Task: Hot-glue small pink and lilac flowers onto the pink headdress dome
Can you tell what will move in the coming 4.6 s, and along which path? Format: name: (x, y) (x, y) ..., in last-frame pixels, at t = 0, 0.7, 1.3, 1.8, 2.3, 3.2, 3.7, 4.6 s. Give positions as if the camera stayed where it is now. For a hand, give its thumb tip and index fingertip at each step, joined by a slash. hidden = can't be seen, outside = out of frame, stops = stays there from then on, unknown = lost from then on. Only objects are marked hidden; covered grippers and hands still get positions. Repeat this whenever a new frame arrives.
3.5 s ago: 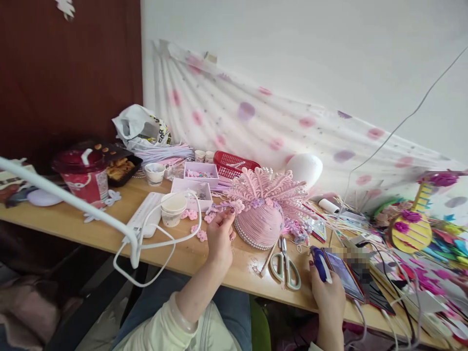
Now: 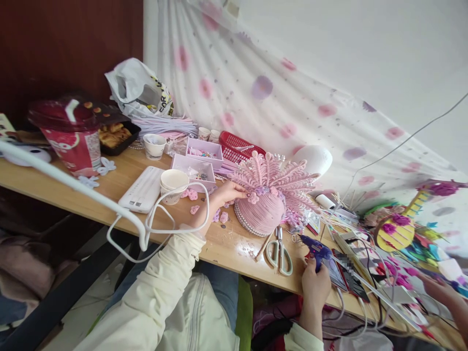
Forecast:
blue hot glue gun: (317, 252) (317, 250) (317, 250) (316, 251) (316, 251) (335, 260) (306, 246) (295, 261)
small lilac flower: hidden hidden (214, 213) (214, 213) (214, 213) (224, 209) (229, 206) (246, 224)
left hand: (251, 196)/(246, 197) (253, 196)/(248, 198) (243, 214)/(251, 197) (243, 217)/(256, 199) (241, 215)/(256, 198) (211, 204)/(211, 207) (226, 205)/(225, 206) (233, 222)/(242, 225)
right hand: (311, 258)/(306, 261) (310, 257)/(306, 260) (310, 258)/(306, 262) (310, 258)/(306, 261) (310, 257)/(306, 262) (322, 254)/(315, 259) (294, 242)/(294, 248) (300, 257)/(282, 267)

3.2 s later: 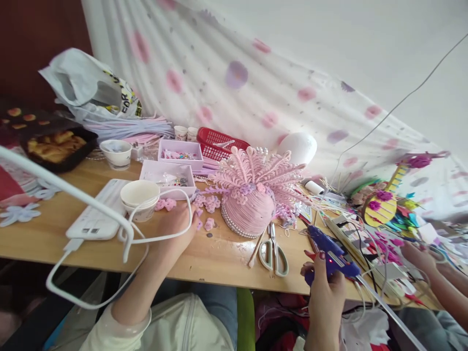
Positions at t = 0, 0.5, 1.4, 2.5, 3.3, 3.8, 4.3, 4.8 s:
blue hot glue gun: (331, 254) (299, 247) (289, 267) hidden hidden (316, 250) (310, 248) (309, 246)
small lilac flower: (208, 216) (213, 212) (231, 231) (237, 234) (238, 216) (228, 201) (233, 204) (233, 203)
left hand: (193, 212)/(195, 215) (208, 213)/(208, 213) (215, 234)/(225, 236) (221, 244)/(236, 239) (235, 220)/(227, 223) (224, 207)/(220, 207) (235, 206)/(228, 209) (232, 207)/(231, 206)
right hand: (316, 251)/(310, 255) (286, 245)/(287, 249) (294, 264)/(277, 274) unknown

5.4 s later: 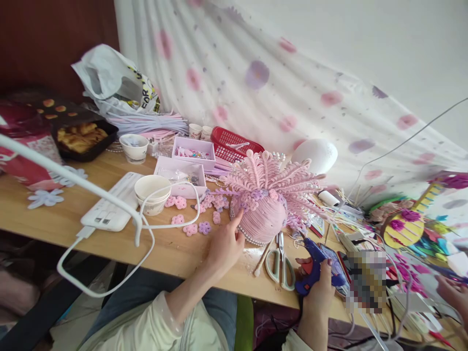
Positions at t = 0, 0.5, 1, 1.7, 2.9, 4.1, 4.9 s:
blue hot glue gun: (319, 263) (315, 263) (315, 265) (315, 267) (337, 281) (260, 250) (269, 252)
small pink flower: (190, 229) (190, 229) (190, 229) (190, 229) (207, 229) (232, 249) (227, 231)
left hand: (238, 234)/(243, 210) (236, 233)/(242, 210) (217, 230)/(215, 235) (183, 219)/(186, 222) (204, 231)/(198, 231) (231, 251)/(234, 244) (225, 229)/(219, 231)
right hand: (325, 256)/(308, 260) (323, 255)/(308, 259) (321, 256)/(307, 260) (320, 257)/(305, 259) (350, 273)/(325, 279) (274, 240)/(245, 253) (287, 243)/(261, 255)

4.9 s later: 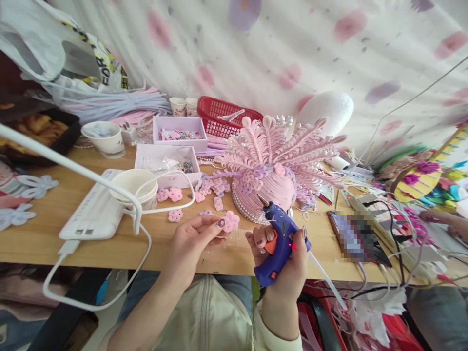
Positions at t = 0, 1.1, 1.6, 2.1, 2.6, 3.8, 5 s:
blue hot glue gun: (282, 239) (287, 246) (286, 248) (291, 241) (309, 244) (285, 243) (284, 241)
small pink flower: (230, 221) (245, 240) (243, 242) (240, 237) (229, 214) (240, 234) (231, 229)
left hand: (227, 220)/(222, 221) (241, 239)/(237, 244) (242, 237)/(234, 239) (236, 237)/(229, 234) (223, 216)/(219, 214) (253, 243)/(242, 232) (234, 235)/(223, 254)
right hand: (302, 228)/(272, 242) (320, 236)/(281, 255) (318, 237)/(279, 256) (324, 230)/(285, 245) (342, 240)/(300, 246) (308, 228)/(276, 245) (304, 226)/(277, 242)

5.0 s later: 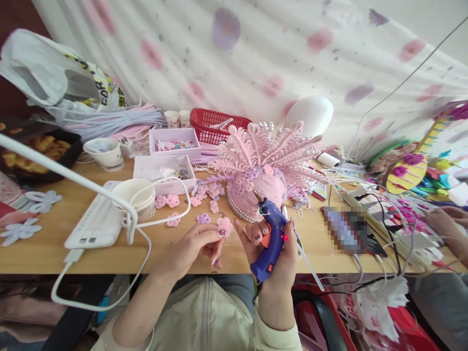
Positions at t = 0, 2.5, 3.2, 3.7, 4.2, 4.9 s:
blue hot glue gun: (273, 234) (346, 243) (345, 241) (342, 238) (336, 238) (332, 234)
small pink flower: (224, 227) (240, 218) (246, 196) stops
left hand: (227, 233)/(218, 251) (230, 216)/(232, 218) (250, 200)/(241, 200) (236, 203)/(237, 198) (241, 227)/(246, 195) (239, 224)/(244, 195)
right hand: (289, 218)/(266, 236) (358, 241)/(324, 241) (357, 238)/(334, 235) (353, 236)/(333, 235) (344, 233)/(324, 234) (340, 230)/(323, 232)

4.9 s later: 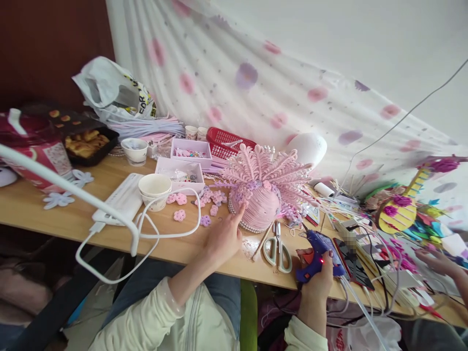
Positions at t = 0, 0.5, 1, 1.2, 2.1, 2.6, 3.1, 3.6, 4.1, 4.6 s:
blue hot glue gun: (319, 253) (316, 257) (316, 255) (315, 257) (311, 257) (313, 260) (279, 251) (275, 254) (268, 260) (266, 263)
tiny pale lilac flower: hidden hidden hidden hidden hidden (227, 201) (224, 213) (225, 224) (228, 223) (230, 224)
left hand: (236, 230)/(244, 205) (185, 219)/(191, 215) unknown
right hand: (325, 250)/(311, 251) (324, 249)/(308, 249) (321, 248)/(306, 249) (320, 247)/(305, 250) (315, 246)/(304, 250) (321, 255)/(295, 257) (287, 244)/(268, 244) (276, 248)/(258, 255) (271, 259)/(252, 258) (266, 264)/(255, 255)

